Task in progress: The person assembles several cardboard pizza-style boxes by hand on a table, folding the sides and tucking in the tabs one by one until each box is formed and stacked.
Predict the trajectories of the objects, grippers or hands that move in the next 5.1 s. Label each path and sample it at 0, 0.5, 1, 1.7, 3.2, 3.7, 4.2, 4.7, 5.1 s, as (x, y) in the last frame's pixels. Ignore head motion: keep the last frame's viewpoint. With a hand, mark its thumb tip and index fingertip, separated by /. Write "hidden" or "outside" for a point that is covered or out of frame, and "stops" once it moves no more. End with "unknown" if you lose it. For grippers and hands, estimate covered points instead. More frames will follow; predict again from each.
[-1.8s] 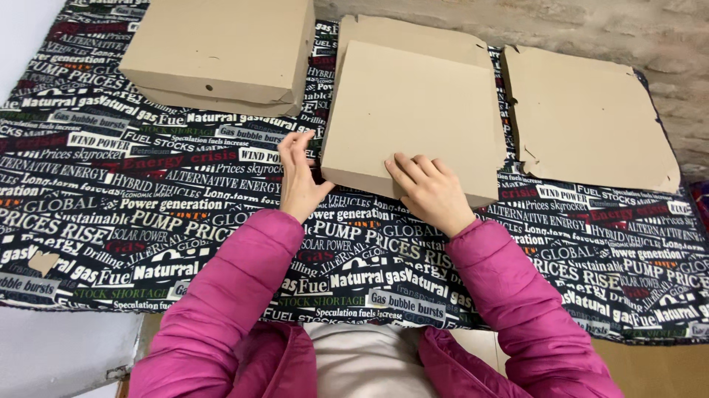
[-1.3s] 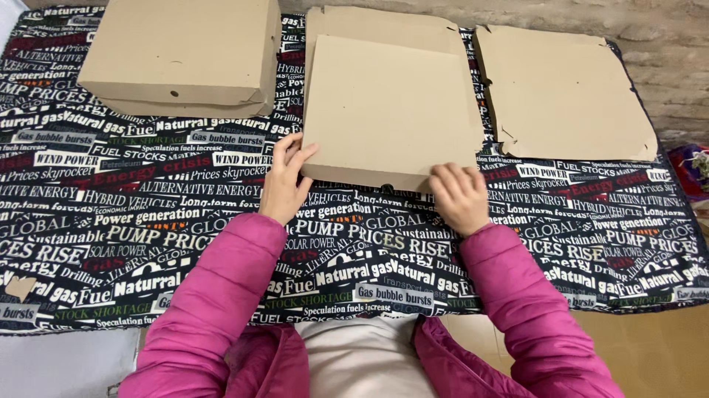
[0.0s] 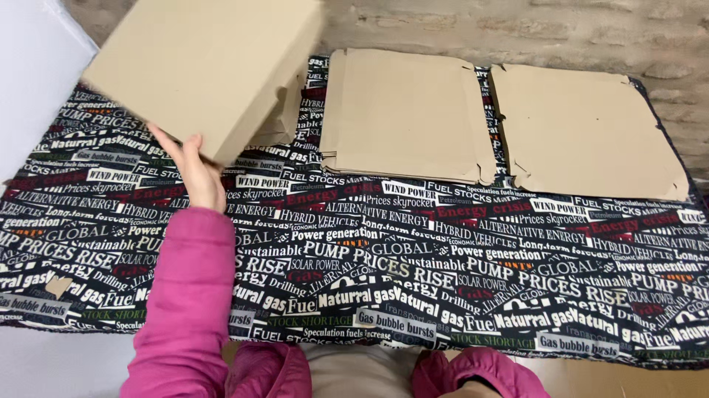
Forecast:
brown cardboard box base: (404, 114) (404, 114) (404, 114) (404, 114) (352, 30) (437, 141) (405, 141) (406, 126) (390, 120)
left hand: (197, 129)/(151, 117) (249, 102)/(185, 108) (263, 120)/(214, 116) (332, 188)/(336, 162) (263, 45)/(244, 49) (318, 139)/(314, 133) (321, 149)/(324, 147) (346, 174)/(335, 142) (364, 190)/(371, 186)

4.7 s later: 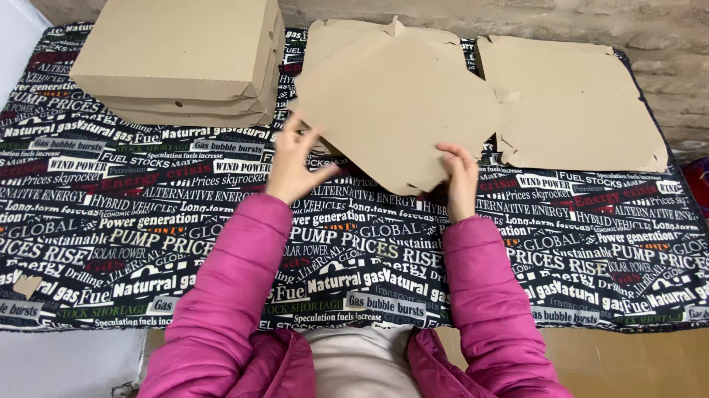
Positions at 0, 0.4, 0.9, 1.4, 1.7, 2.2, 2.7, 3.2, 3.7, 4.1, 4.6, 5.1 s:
brown cardboard box base: (393, 108) (376, 102) (386, 108) (395, 111) (403, 115) (392, 111) (388, 112) (401, 110) (405, 110) (403, 107) (408, 108) (387, 100)
left hand: (331, 161)/(318, 127) (351, 178)/(358, 173) (344, 188)/(346, 187) (335, 177)/(332, 180) (338, 176)/(334, 177) (332, 180)/(331, 153) (366, 198)/(369, 168) (358, 189)/(354, 189) (366, 203)/(358, 194) (361, 179)/(356, 180) (344, 162)/(339, 163) (351, 176)/(344, 137)
right hand: (446, 158)/(438, 149) (389, 190)/(386, 162) (399, 171)/(399, 175) (385, 182)/(385, 181) (377, 187)/(379, 186) (493, 172)/(482, 141) (395, 189)/(393, 188) (389, 183)/(389, 187) (397, 182)/(398, 186) (400, 183)/(395, 175) (415, 174)/(417, 172) (410, 179)/(414, 178)

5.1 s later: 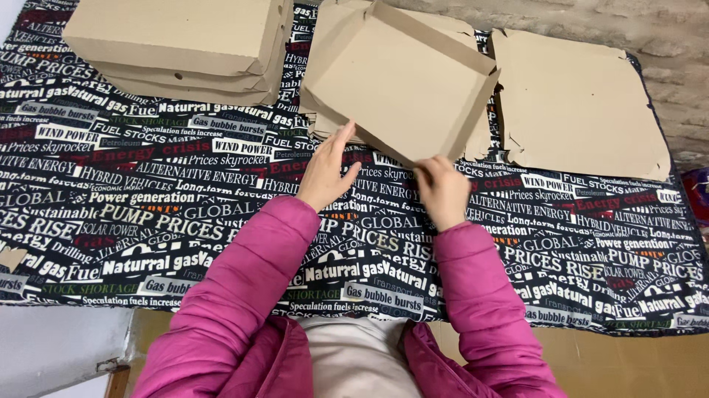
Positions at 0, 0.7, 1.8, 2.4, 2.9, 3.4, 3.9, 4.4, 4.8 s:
brown cardboard box base: (401, 86) (394, 89) (399, 103) (370, 79) (365, 63) (368, 64) (361, 55) stops
brown cardboard box lid with small holes: (576, 103) (576, 103) (576, 103) (576, 103) (576, 103) (583, 105) (582, 99) (581, 98) (592, 83)
left hand: (357, 164)/(353, 122) (377, 177)/(373, 178) (334, 148)/(345, 127) (392, 140)/(396, 137) (386, 126)/(398, 124) (383, 140)/(389, 126) (364, 147)/(369, 134) (364, 150)/(367, 137) (362, 156)/(367, 140)
right hand: (416, 171)/(420, 169) (421, 159)/(416, 156) (419, 172)/(407, 175) (531, 175)/(547, 153) (510, 162)/(514, 149) (519, 165)/(524, 152) (565, 161)/(612, 149) (621, 154)/(626, 138) (581, 141)/(591, 148)

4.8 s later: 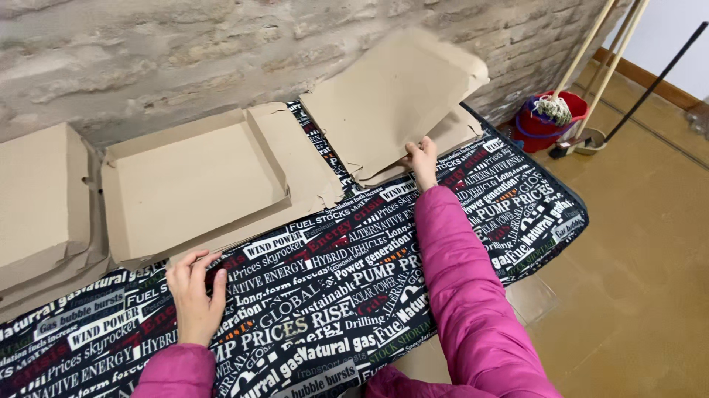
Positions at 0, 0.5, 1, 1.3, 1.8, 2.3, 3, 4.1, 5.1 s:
brown cardboard box lid with small holes: (390, 102) (258, 144) (233, 223) (226, 217) (225, 214) (230, 210) (222, 224) (235, 211) (240, 207)
left hand: (220, 271)/(218, 254) (172, 254)/(182, 227) (128, 302)/(129, 274) (170, 339)/(166, 325) (182, 335)/(181, 338) (211, 322)/(199, 316) (139, 317)/(128, 311) (211, 319)/(210, 321) (181, 311)/(177, 314)
right hand: (407, 146)/(416, 148) (349, 212)/(330, 199) (294, 284)/(278, 280) (289, 278)/(284, 279) (277, 278)/(279, 279) (262, 287)/(264, 284) (322, 250)/(292, 238) (265, 276)/(265, 278) (319, 227)/(316, 232)

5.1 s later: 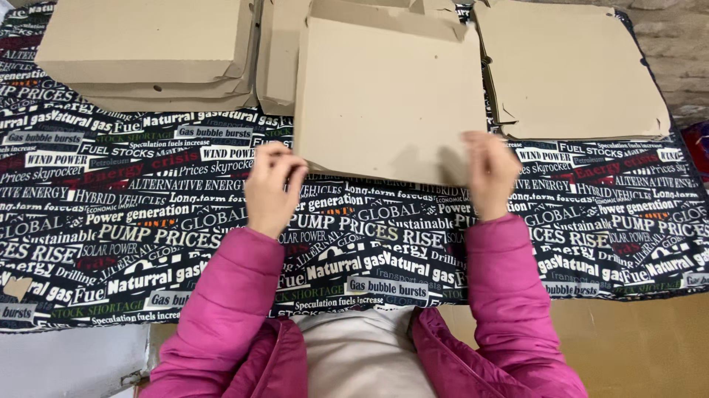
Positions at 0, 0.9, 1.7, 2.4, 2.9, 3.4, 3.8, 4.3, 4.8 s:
brown cardboard box lid with small holes: (390, 94) (401, 103) (404, 98) (395, 94) (394, 93) (379, 95) (404, 85) (395, 83) (395, 78)
left hand: (306, 168)/(304, 168) (333, 189)/(352, 171) (333, 186)/(333, 187) (313, 168)/(311, 170) (310, 162)/(309, 163) (288, 150)/(283, 124) (344, 178)/(350, 149) (343, 166)/(341, 166) (342, 161)/(342, 162)
right hand: (463, 150)/(458, 153) (392, 194)/(386, 194) (405, 174)/(403, 177) (383, 175)/(382, 177) (404, 162)/(403, 161) (462, 154)/(454, 143) (399, 162)/(395, 163) (385, 161)/(380, 162) (382, 172)/(394, 178)

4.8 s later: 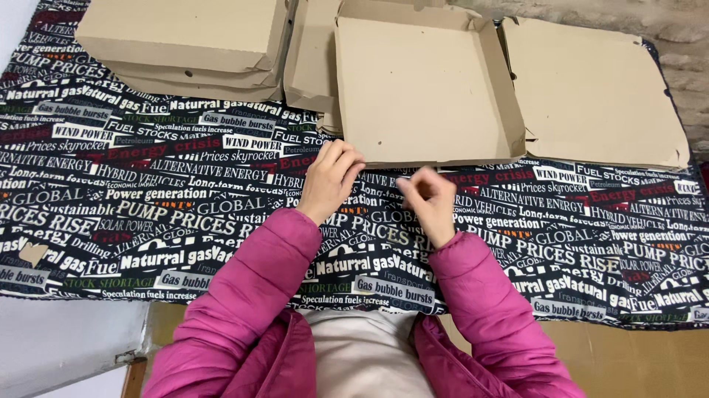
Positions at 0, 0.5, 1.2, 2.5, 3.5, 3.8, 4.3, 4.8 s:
brown cardboard box base: (312, 55) (312, 55) (369, 60) (314, 147) hidden hidden hidden hidden
brown cardboard box lid with small holes: (424, 85) (432, 98) (608, 80) (378, 72) (385, 100) (382, 99) (387, 92) (381, 99)
left hand: (363, 162)/(363, 163) (375, 185)/(375, 183) (311, 128)/(303, 131) (315, 155)/(310, 148) (298, 154)/(299, 123) (303, 157)/(279, 107) (299, 141)/(296, 127) (301, 136)/(283, 97)
right hand: (401, 177)/(412, 183) (466, 147)/(441, 146) (613, 164)/(606, 156) (377, 135)/(360, 97) (384, 171)/(371, 154) (410, 184)/(425, 141) (449, 163)/(471, 136) (473, 157)/(483, 133)

